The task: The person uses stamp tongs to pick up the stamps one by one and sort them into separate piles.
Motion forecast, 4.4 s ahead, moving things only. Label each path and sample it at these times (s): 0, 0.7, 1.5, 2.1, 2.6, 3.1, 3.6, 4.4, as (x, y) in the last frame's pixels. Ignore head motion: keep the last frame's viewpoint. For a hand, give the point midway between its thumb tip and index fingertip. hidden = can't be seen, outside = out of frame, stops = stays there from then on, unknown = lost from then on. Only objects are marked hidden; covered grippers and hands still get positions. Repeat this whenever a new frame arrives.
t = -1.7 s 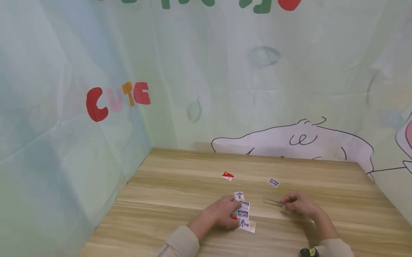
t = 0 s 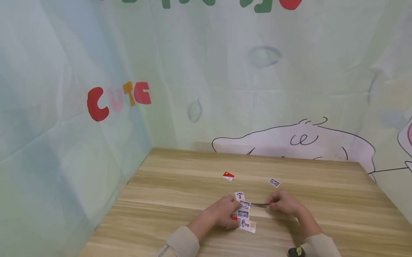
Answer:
metal stamp tongs: (260, 205) (260, 207) (269, 202) (274, 202) (279, 202) (281, 201) (283, 198) (288, 190)
purple stamp with white border: (245, 206) (245, 205) (254, 202) (258, 200) (263, 199) (265, 197) (267, 194) (274, 185)
right hand: (258, 205) (258, 206) (265, 203) (270, 202) (274, 203) (276, 202) (280, 200) (285, 193)

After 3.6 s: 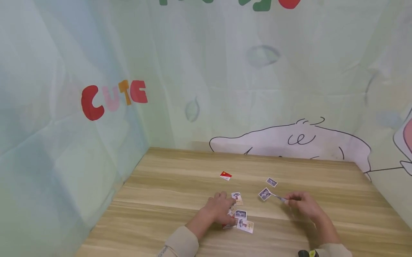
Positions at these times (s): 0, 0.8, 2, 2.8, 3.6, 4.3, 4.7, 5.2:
metal stamp tongs: (280, 198) (285, 190) (288, 187) (279, 195) (267, 203) (255, 208) (250, 209) (251, 206)
purple stamp with white border: (265, 194) (271, 185) stops
right hand: (277, 200) (282, 193) (284, 191) (275, 198) (263, 206) (253, 209) (249, 210) (248, 208)

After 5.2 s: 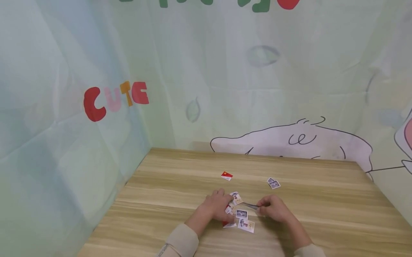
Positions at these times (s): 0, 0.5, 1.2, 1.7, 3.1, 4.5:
metal stamp tongs: (252, 206) (250, 205) (251, 207) (256, 204) (259, 194) (260, 191)
cream illustrated stamp: (236, 198) (236, 199) (237, 198) (242, 193) (249, 184) (249, 182)
left hand: (226, 208) (226, 208) (227, 208) (226, 213) (217, 220) (215, 220)
right hand: (249, 208) (249, 206) (249, 209) (254, 207) (257, 196) (256, 195)

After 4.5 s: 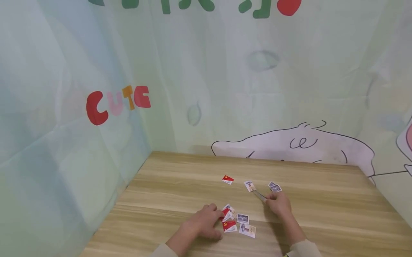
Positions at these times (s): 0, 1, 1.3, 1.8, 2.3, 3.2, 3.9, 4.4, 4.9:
metal stamp tongs: (261, 196) (258, 203) (253, 207) (248, 212) (244, 215) (241, 217) (243, 216) (246, 213) (244, 211)
right hand: (258, 199) (255, 207) (253, 211) (248, 215) (245, 218) (240, 217) (244, 218) (246, 216) (244, 214)

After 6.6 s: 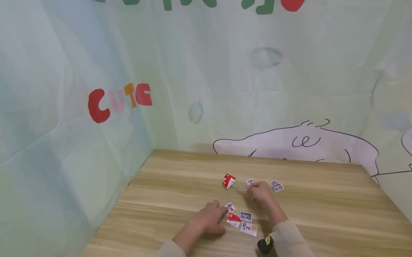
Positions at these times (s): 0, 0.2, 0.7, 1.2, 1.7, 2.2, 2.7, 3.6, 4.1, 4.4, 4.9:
metal stamp tongs: (241, 188) (240, 186) (240, 185) (240, 184) (243, 190) (243, 193) (245, 197) (248, 209) (249, 214) stops
right hand: (239, 190) (238, 188) (238, 187) (239, 188) (240, 194) (241, 197) (243, 202) (248, 213) (248, 216) stops

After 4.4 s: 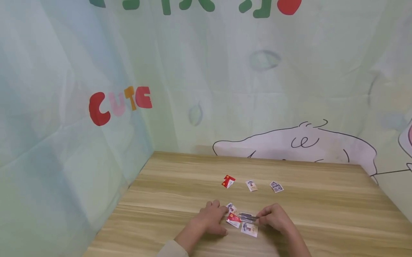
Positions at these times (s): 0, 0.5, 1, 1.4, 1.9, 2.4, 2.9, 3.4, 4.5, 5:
metal stamp tongs: (250, 218) (248, 215) (245, 213) (246, 212) (249, 210) (255, 210) (261, 207) (263, 205) (269, 197) (268, 196)
cream illustrated stamp: (232, 208) (232, 208) (232, 208) (233, 206) (235, 204) (241, 202) (247, 200) (252, 195) (257, 189) (255, 189)
left hand: (220, 220) (220, 221) (219, 220) (219, 220) (221, 221) (230, 223) (234, 226) stops
right hand: (250, 218) (248, 217) (246, 215) (246, 215) (249, 212) (253, 212) (258, 210) (262, 206) (266, 200) (265, 198)

